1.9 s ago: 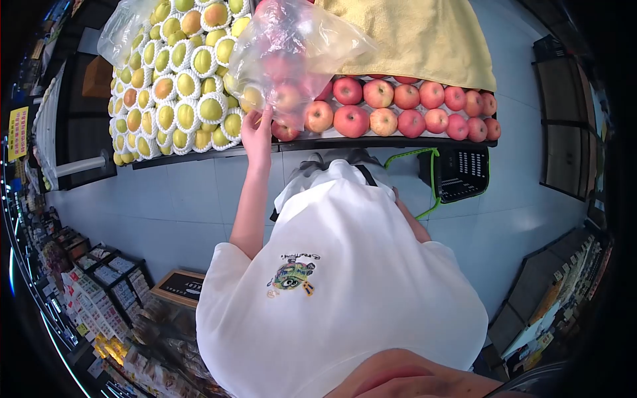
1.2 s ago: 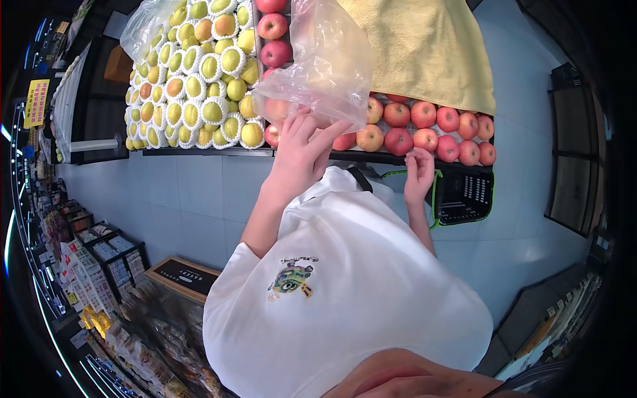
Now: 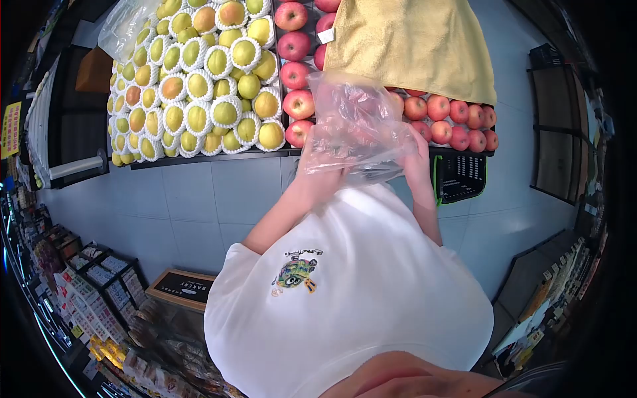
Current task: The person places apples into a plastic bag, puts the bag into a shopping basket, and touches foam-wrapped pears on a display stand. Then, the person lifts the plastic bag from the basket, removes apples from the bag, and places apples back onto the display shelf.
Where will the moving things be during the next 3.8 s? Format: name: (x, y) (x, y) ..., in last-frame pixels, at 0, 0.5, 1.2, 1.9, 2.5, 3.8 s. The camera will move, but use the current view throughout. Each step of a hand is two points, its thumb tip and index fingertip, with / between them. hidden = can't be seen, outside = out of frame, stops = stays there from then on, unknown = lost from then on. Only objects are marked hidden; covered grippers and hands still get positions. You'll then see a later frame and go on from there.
clear plastic bag: (358, 129) (364, 147) (373, 149) (341, 112) (340, 123) (325, 110)
left hand: (352, 160)/(354, 141) (341, 180)/(344, 171) (354, 169)/(354, 117) (339, 133)/(340, 118) (363, 143)/(371, 119) (335, 111)/(334, 71)
right hand: (399, 132)/(392, 126) (399, 140)/(400, 127) (366, 169)/(373, 138) (386, 122)/(402, 89) (373, 124)/(371, 115) (360, 147)/(367, 141)

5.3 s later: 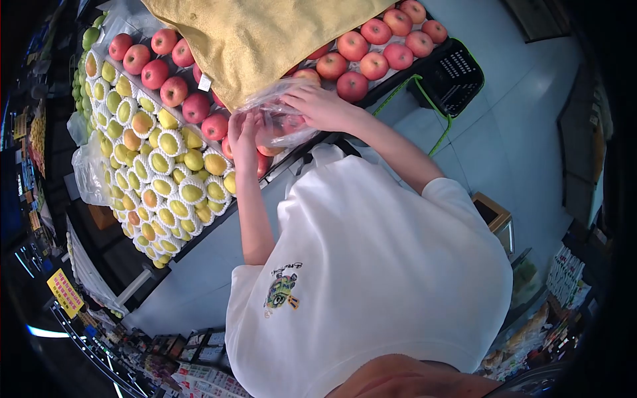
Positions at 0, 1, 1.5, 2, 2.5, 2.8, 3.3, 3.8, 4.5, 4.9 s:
clear plastic bag: (276, 114) (279, 109) (279, 109) (278, 108) (277, 106) (260, 112) (260, 112) (274, 113) (282, 105) (284, 104)
red apple: (434, 32) (434, 32) (435, 31) (441, 29) (375, 57) (319, 105) (255, 139) (255, 149) (271, 115) (270, 114)
left hand: (251, 114)/(246, 107) (286, 119)/(284, 115) (304, 111)/(302, 108) (307, 113)/(306, 111) (322, 107)/(309, 96) (333, 138)/(276, 98) (253, 161)/(236, 124) (259, 163)/(241, 135) (287, 122)/(256, 98) (285, 120)/(257, 96)
right hand: (304, 112)/(283, 97) (386, 71)/(383, 48) (437, 31)/(448, 24) (442, 25)/(450, 26) (401, 47)/(363, 48) (340, 79)/(303, 97) (292, 124)/(273, 124) (305, 106)/(312, 75) (307, 109)/(305, 74) (407, 43)/(426, 32)

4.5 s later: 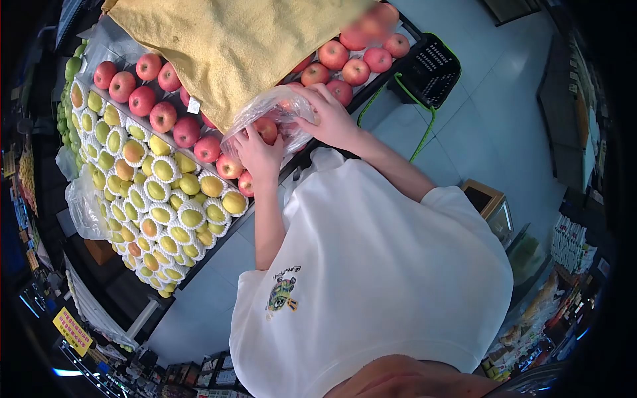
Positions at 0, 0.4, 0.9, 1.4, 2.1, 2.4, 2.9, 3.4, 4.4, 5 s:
clear plastic bag: (274, 119) (275, 119) (275, 115) (287, 101) (250, 112) (261, 111) (265, 122) (271, 117) (283, 118) (287, 116)
red apple: (396, 46) (396, 44) (403, 44) (381, 55) (296, 112) (270, 143) (271, 127) (289, 110) (289, 117) (289, 117)
red-yellow apple: (385, 15) (385, 15) (385, 15) (385, 15) (385, 15) (385, 15) (385, 15) (385, 14) (384, 13) (413, 14)
left hand: (280, 136)/(248, 116) (278, 134)/(248, 113) (278, 126)/(252, 111) (300, 103)/(293, 96) (298, 126)/(272, 92) (260, 149)/(258, 126) (286, 132)/(254, 112) (302, 113)/(282, 95) (306, 126)/(288, 98) (303, 124)/(287, 99)
right hand: (300, 121)/(295, 87) (385, 46)/(403, 33) (405, 37)/(416, 37) (405, 45)/(375, 39) (313, 132)/(290, 80) (300, 119)/(287, 82) (306, 116)/(298, 93) (311, 116)/(305, 96) (387, 22)/(378, 1) (432, 12)/(407, 9)

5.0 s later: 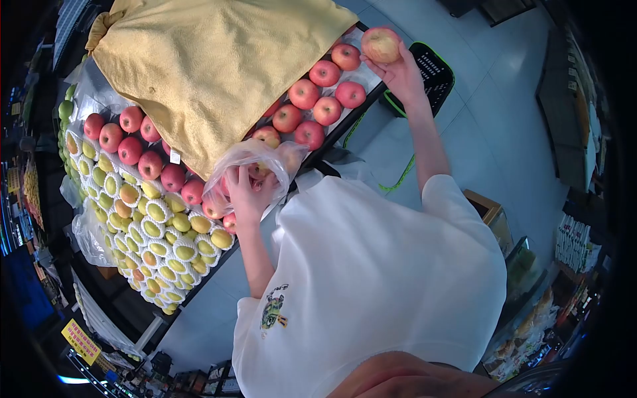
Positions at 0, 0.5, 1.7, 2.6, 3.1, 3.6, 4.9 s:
clear plastic bag: (253, 173) (242, 183) (234, 185) (225, 190) (243, 175) (243, 170) (248, 164)
red-yellow apple: (381, 45) (298, 131) (250, 218) hidden hidden hidden hidden
left hand: (270, 177)/(251, 156) (286, 196)/(248, 154) (257, 242)/(239, 203) (238, 162)/(211, 159) (243, 157)/(215, 151) (240, 159)/(215, 152) (243, 168)/(228, 161)
right hand: (403, 41)/(377, 38) (329, 112)/(283, 122) (276, 203)/(287, 188) (243, 181)/(242, 174) (283, 115)/(285, 108) (343, 68)/(340, 39) (339, 66)/(351, 39)

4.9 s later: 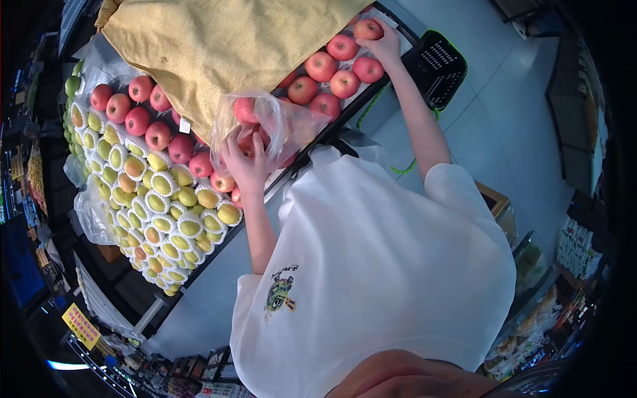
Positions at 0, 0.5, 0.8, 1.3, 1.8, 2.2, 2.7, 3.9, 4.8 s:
clear plastic bag: (263, 129) (262, 129) (263, 128) (262, 129) (262, 128) (243, 135) stops
red apple with yellow-green base: (367, 69) (367, 69) (367, 69) (369, 67) (376, 69) (313, 115) (245, 161) (220, 138) (220, 138)
left hand: (257, 135)/(241, 128) (257, 137)/(242, 130) (258, 134)/(244, 129) (257, 135)/(242, 129) (258, 135)/(243, 128) (295, 151)/(267, 127) (270, 164)/(221, 154) (205, 149)/(195, 142) (201, 147)/(204, 145)
right hand: (356, 41)/(369, 16) (356, 38)/(365, 16) (359, 34)/(366, 16) (367, 80)/(364, 52) (399, 53)/(357, 57) (333, 93)/(293, 111) (276, 134)/(277, 110) (267, 116)/(266, 114) (270, 105)/(272, 104)

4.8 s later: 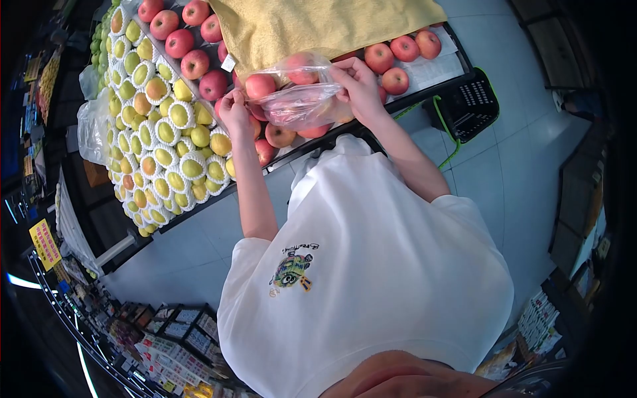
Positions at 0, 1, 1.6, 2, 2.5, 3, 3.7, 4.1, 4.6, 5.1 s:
clear plastic bag: (291, 94) (283, 77) (291, 90) (288, 124) (326, 145) (335, 166) (378, 178) (395, 177) (411, 173) (452, 161)
black shopping basket with green handle: (467, 105) (467, 105) (467, 105) (467, 105) (467, 105) (467, 105) (467, 105) (464, 111) (465, 121) (465, 138)
left hand: (236, 90)/(240, 89) (202, 89)/(203, 81) (199, 109)/(199, 94) (236, 124)/(257, 91) (286, 128)/(300, 98) (318, 157)/(338, 130) (379, 157)/(382, 163) (398, 163)/(391, 178) (418, 151)/(411, 172) (459, 157)/(450, 162)
right hand: (333, 69)/(333, 70) (357, 49)/(350, 47) (383, 59)/(365, 46) (328, 116)/(294, 63) (352, 116)/(339, 116) (339, 162)/(323, 164) (446, 154)/(428, 135) (389, 167)/(395, 165) (395, 188)/(399, 185) (404, 203)/(410, 197)

